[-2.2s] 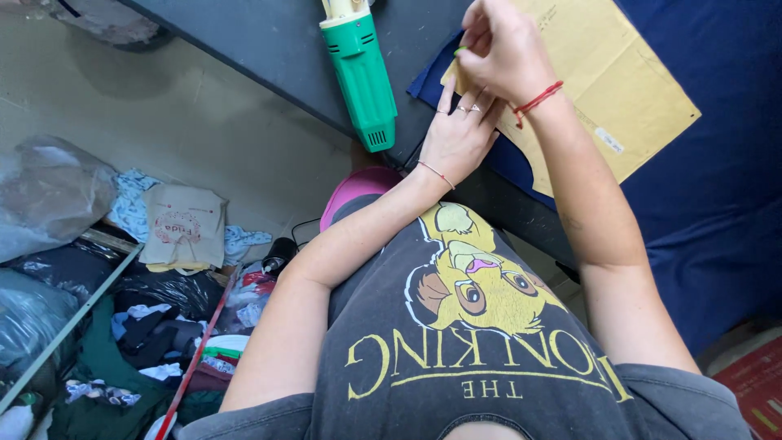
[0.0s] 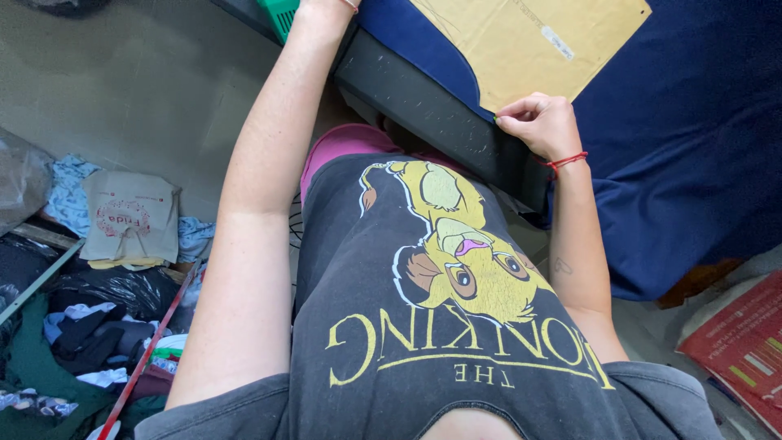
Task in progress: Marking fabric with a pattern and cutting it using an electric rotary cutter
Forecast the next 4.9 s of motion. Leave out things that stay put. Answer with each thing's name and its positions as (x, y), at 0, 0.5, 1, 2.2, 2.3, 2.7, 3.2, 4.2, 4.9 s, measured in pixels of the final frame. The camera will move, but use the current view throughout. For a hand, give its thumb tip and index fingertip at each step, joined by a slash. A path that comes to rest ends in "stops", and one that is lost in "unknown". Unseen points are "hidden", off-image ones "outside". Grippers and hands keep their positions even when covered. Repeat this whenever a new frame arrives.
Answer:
yellow paper pattern: (532, 37) (532, 37) (519, 29) outside stops
green electric rotary cutter: (280, 15) (280, 15) (280, 15) (398, 55) (458, 133) (494, 231) (493, 229) (501, 216) (526, 192)
small green chalk: (496, 117) (559, 132) hidden (613, 131) stops
right hand: (501, 125)/(502, 112) (558, 136)/(564, 124) (580, 96)/(608, 83) (385, 66)/(419, 18) (463, 163)/(473, 104) (498, 235)/(522, 235) (504, 235)/(524, 238) (510, 215)/(531, 218) (532, 184)/(554, 185)

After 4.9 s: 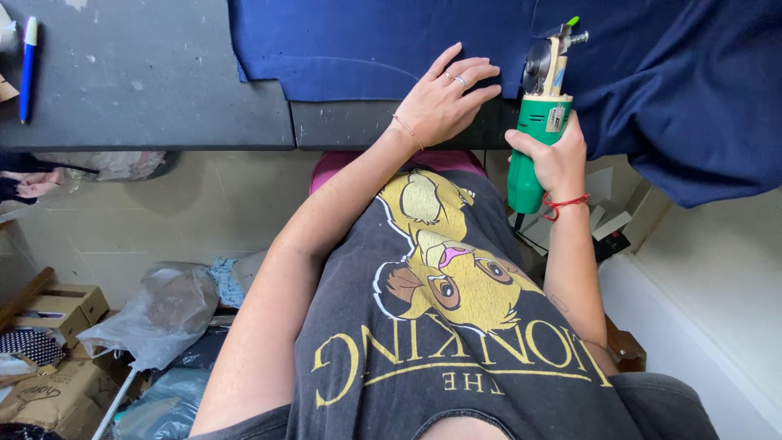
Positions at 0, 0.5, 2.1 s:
green electric rotary cutter: (541, 125) (568, 41) outside
left hand: (481, 96)/(497, 90) (443, 98)/(456, 95) (263, 63)/(232, 34)
right hand: (510, 133)/(541, 118) (526, 52)/(557, 34) outside

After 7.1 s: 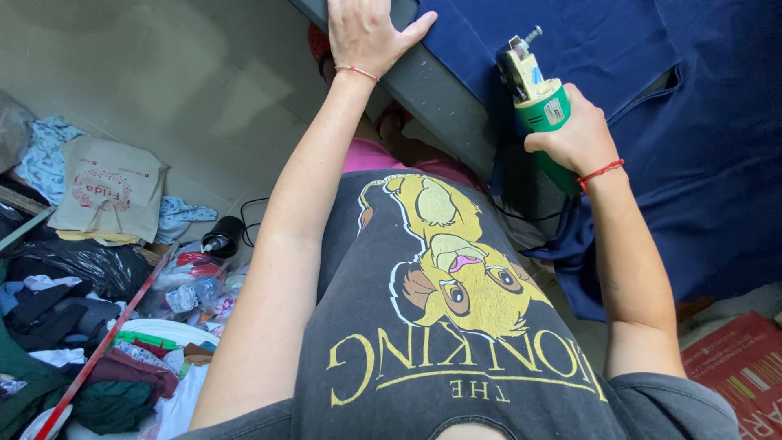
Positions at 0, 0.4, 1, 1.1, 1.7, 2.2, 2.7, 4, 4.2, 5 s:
green electric rotary cutter: (544, 112) (527, 62) (475, 30) (470, 69) (400, 61) (429, 6) outside outside outside outside
right hand: (527, 143)/(548, 111) (505, 96)/(530, 56) (457, 63)/(483, 28) (444, 82)/(472, 57) (365, 6)/(395, 48) outside outside outside outside (465, 292)/(506, 336)

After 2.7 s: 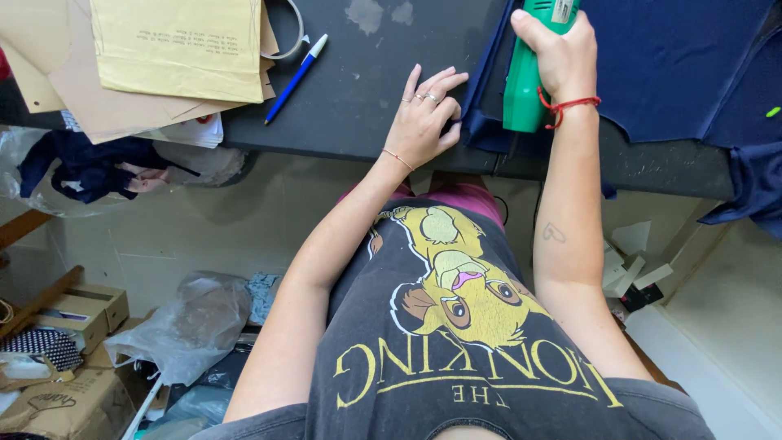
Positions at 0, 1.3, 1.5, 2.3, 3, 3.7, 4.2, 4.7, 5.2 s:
yellow paper pattern: (178, 44) (178, 44) outside outside (620, 395) (592, 412) (598, 407) outside hidden
green electric rotary cutter: (544, 31) (462, 58) (468, 59) (538, 62) stops
left hand: (454, 118)/(451, 121) (132, 28)/(63, 31) (180, 45)/(80, 15) (654, 314)/(643, 322) outside outside (638, 439)/(642, 439) (636, 436)/(645, 434) (659, 401)/(685, 393)
right hand: (520, 19)/(542, 22) (443, 85)/(485, 42) (450, 88)/(492, 39) (684, 306)/(755, 331) (566, 401)/(562, 398) (542, 372)/(541, 369) (552, 362)/(549, 364) (602, 360)/(601, 350) (685, 295)/(693, 282)

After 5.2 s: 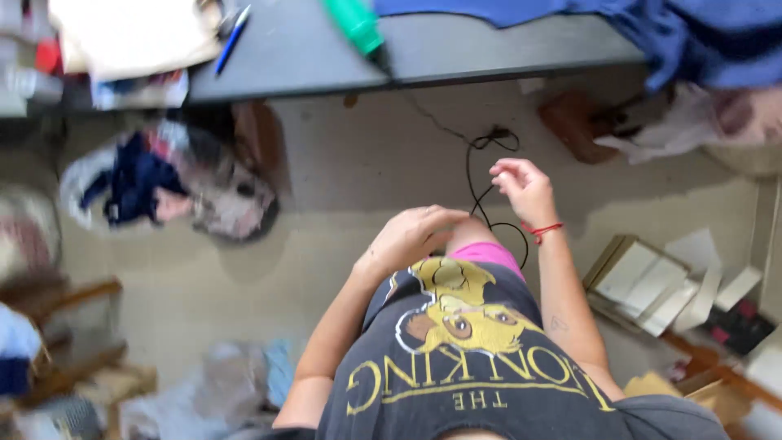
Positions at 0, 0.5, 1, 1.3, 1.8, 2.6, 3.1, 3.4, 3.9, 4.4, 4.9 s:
navy fabric panel: hidden hidden (220, 49) outside outside outside outside outside outside (380, 21) (395, 29)
left hand: (453, 238)/(467, 219) (281, 135)/(283, 125) (239, 64)/(229, 52) outside outside outside outside outside (278, 49)/(281, 24) (318, 26)/(309, 21) (341, 70)/(308, 33)
right hand: (505, 180)/(501, 166) (377, 108)/(367, 100) (352, 53)/(348, 50) (322, 20)/(327, 12) outside outside outside outside outside outside (479, 31)/(484, 13)

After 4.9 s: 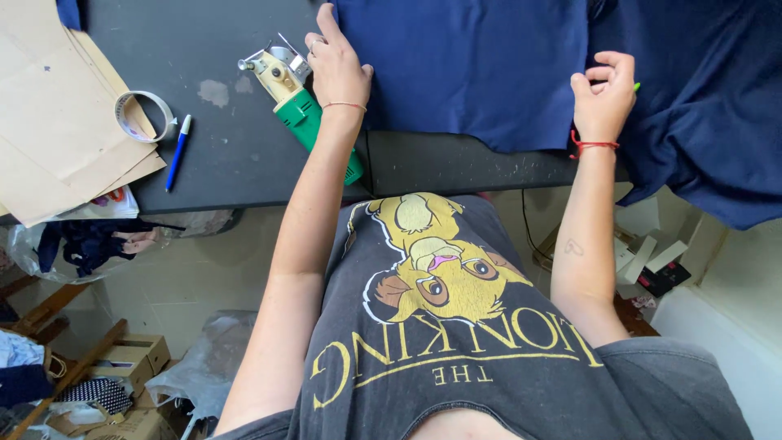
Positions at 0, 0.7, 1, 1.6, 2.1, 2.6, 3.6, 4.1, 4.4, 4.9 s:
navy fabric panel: (470, 71) (421, 83) (468, 93) (449, 83) (418, 79) stops
navy fabric panel: hidden (421, 89) (468, 98) (451, 88) (417, 84) stops
roll of masking tape: (145, 117) (145, 117) (145, 117) (145, 117) (154, 130) (144, 200) (246, 198) (300, 206) (307, 204) (314, 205)
blue pen with white cap: (178, 154) (178, 154) (178, 154) (178, 154) (178, 154) (166, 157) (352, 115) (343, 186) (362, 190) (370, 169)
left hand: (367, 70)/(324, 13) (312, 87)/(333, 55) (404, 108)/(412, 42) (367, 175)/(382, 150) (164, 144)/(149, 139) (133, 211)/(149, 212) (228, 211)/(243, 214) (286, 216)/(294, 221) (295, 215)/(303, 218) (304, 216)/(313, 216)
right hand: (576, 78)/(594, 59) (491, 101)/(510, 65) (560, 81)/(538, 65) (484, 61)/(502, 22) (385, 95)/(381, 71) (200, 147)/(172, 140) (377, 110)/(375, 53) (287, 185)/(312, 186) (282, 189)/(316, 195) (292, 171)/(321, 194)

